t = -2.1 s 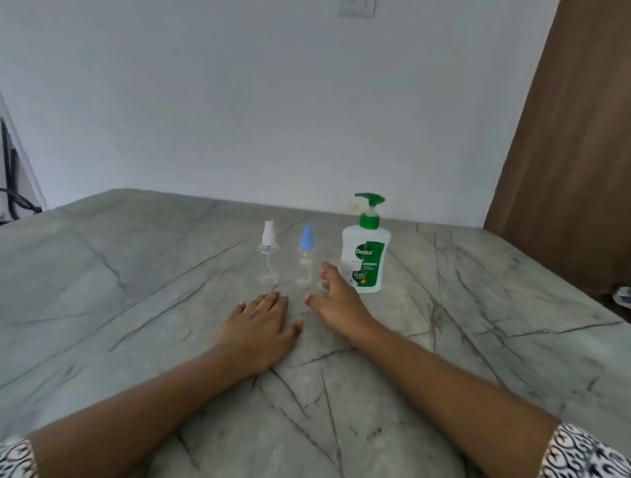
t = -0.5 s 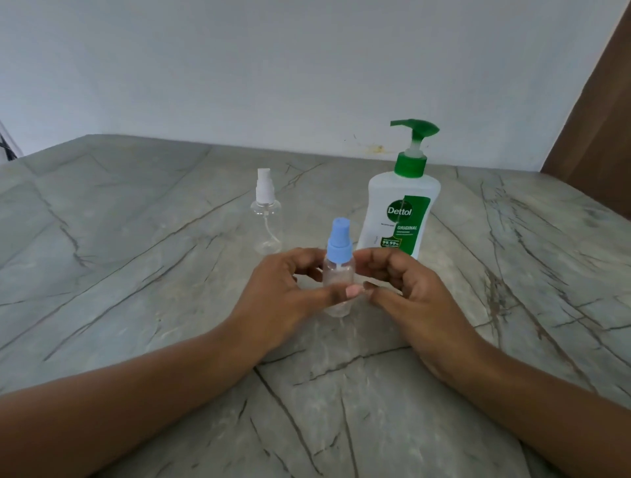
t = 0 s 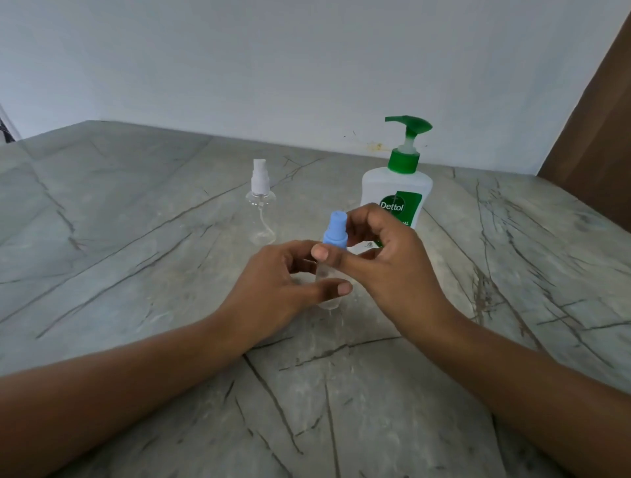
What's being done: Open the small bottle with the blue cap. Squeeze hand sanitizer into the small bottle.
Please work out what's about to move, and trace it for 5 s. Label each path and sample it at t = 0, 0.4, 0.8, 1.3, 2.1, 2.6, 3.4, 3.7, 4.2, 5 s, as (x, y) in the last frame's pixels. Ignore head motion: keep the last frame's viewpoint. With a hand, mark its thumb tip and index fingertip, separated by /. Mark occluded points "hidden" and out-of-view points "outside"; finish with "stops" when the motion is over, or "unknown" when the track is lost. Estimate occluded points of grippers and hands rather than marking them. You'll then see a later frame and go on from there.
small clear plastic bottle: (330, 281) (329, 277) (332, 278) (332, 277) (331, 278) (332, 278) (332, 277) (332, 274) (322, 261) (316, 253)
blue spray cap with tube: (336, 231) (335, 228) (336, 233) (338, 231) (339, 227) (338, 228) (340, 225) (367, 194) (432, 259) (432, 267)
left hand: (354, 285)/(349, 257) (354, 282)/(349, 254) (350, 287)/(350, 258) (355, 286)/(353, 260) (355, 284)/(355, 253) (353, 283)/(351, 259) (355, 283)/(352, 262) (355, 285)/(354, 258) (342, 270)/(338, 243) (335, 260)/(330, 231)
right hand: (311, 248)/(332, 229) (312, 246)/(333, 232) (328, 268)/(312, 217) (339, 263)/(321, 196) (314, 251)/(333, 229) (336, 266)/(315, 212) (313, 248)/(322, 224) (348, 226)/(346, 190) (409, 272)/(417, 254) (388, 223)/(388, 191)

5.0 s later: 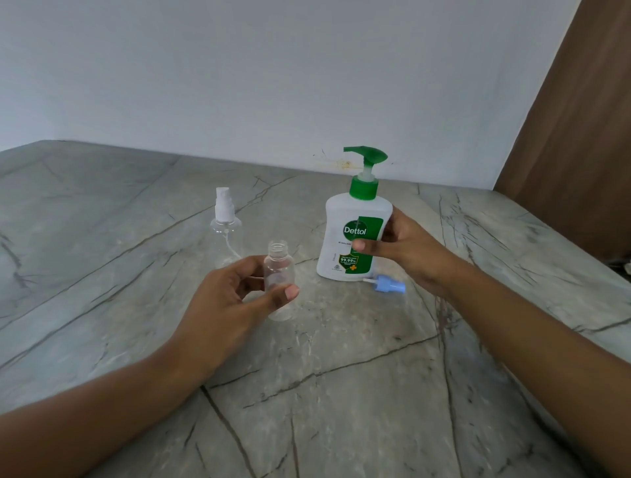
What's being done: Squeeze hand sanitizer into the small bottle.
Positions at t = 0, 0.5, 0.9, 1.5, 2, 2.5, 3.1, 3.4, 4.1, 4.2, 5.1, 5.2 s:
small clear plastic bottle: (280, 283) (280, 281) (283, 280) (308, 182) (323, 179) (325, 179) (327, 178) (326, 178) (324, 182) (324, 186) (330, 174) (329, 174)
white and green Dettol pump bottle: (354, 231) (363, 239) (367, 245) (364, 241) (358, 238) (362, 235) (363, 233) (360, 235) (354, 237) (353, 238) (363, 236) (362, 236)
left hand: (298, 290)/(294, 258) (299, 291)/(295, 258) (302, 291)/(297, 254) (335, 189)/(322, 161) (341, 192)/(331, 151) (348, 189)/(338, 157) (346, 190)/(335, 158) (346, 189)/(333, 155) (343, 194)/(332, 163) (342, 198)/(334, 166) (348, 188)/(338, 155) (348, 187)/(336, 156)
right hand: (352, 248)/(352, 215) (361, 257)/(354, 232) (365, 263)/(359, 234) (382, 156)/(385, 131) (370, 175)/(372, 152) (384, 163)/(368, 153) (377, 164)/(370, 154) (378, 170)/(378, 154) (356, 192)/(367, 165) (357, 195)/(368, 168) (375, 179)/(374, 158) (372, 181)/(373, 156)

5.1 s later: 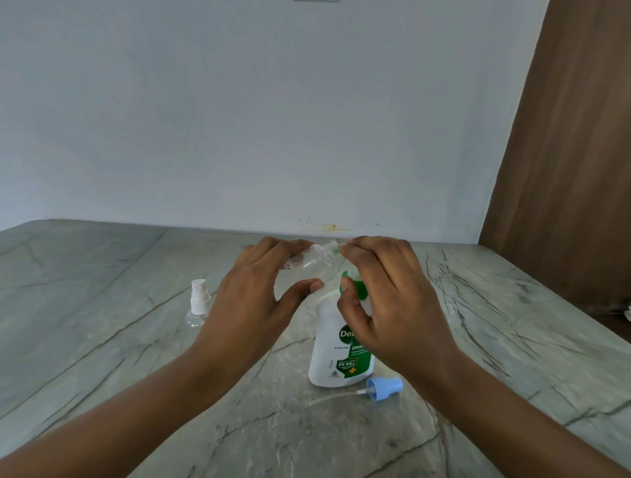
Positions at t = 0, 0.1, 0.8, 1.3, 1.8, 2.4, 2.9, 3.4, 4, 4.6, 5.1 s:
small clear plastic bottle: (306, 266) (304, 266) (303, 280) (301, 269) (302, 281) (300, 271) (303, 275) (304, 284) (301, 272) (302, 284) (302, 273)
left hand: (324, 281)/(313, 246) (323, 281)/(311, 246) (322, 294)/(312, 257) (318, 280)/(308, 245) (323, 292)/(312, 257) (318, 284)/(310, 248) (320, 287)/(310, 252) (321, 296)/(311, 260) (321, 285)/(310, 246) (323, 294)/(311, 259) (319, 286)/(309, 248)
right hand: (350, 271)/(349, 247) (348, 273)/(347, 245) (343, 288)/(342, 257) (348, 274)/(344, 245) (340, 290)/(342, 261) (348, 273)/(343, 249) (337, 287)/(343, 251) (330, 298)/(340, 258) (342, 279)/(341, 248) (347, 277)/(341, 256) (344, 278)/(343, 247)

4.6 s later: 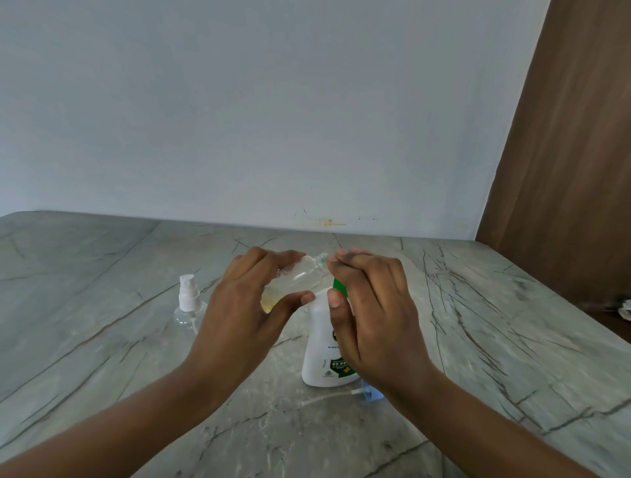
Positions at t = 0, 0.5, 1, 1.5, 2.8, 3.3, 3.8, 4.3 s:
left hand: (317, 292)/(304, 255) (312, 283)/(303, 243) (314, 282)/(304, 242) (318, 294)/(307, 254) (315, 293)/(307, 256) (315, 285)/(306, 248) (313, 282)/(305, 244) (315, 294)/(307, 257)
right hand: (342, 274)/(336, 252) (339, 275)/(338, 243) (336, 272)/(337, 244) (322, 299)/(335, 255) (326, 298)/(337, 252) (339, 277)/(338, 243) (344, 275)/(340, 241) (327, 292)/(336, 255)

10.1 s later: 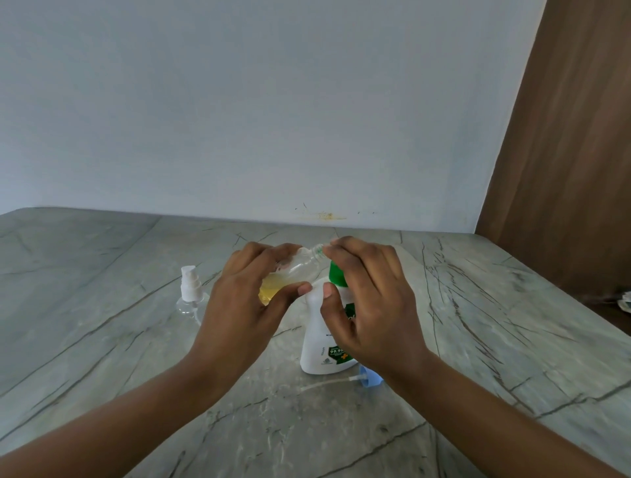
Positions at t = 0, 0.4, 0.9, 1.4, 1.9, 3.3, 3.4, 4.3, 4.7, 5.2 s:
right hand: (333, 272)/(332, 243) (337, 258)/(334, 233) (334, 256)/(332, 233) (325, 278)/(331, 244) (332, 265)/(334, 231) (332, 254)/(331, 235) (333, 253)/(333, 232) (323, 278)/(329, 241) (332, 257)/(331, 233) (332, 256)/(331, 235)

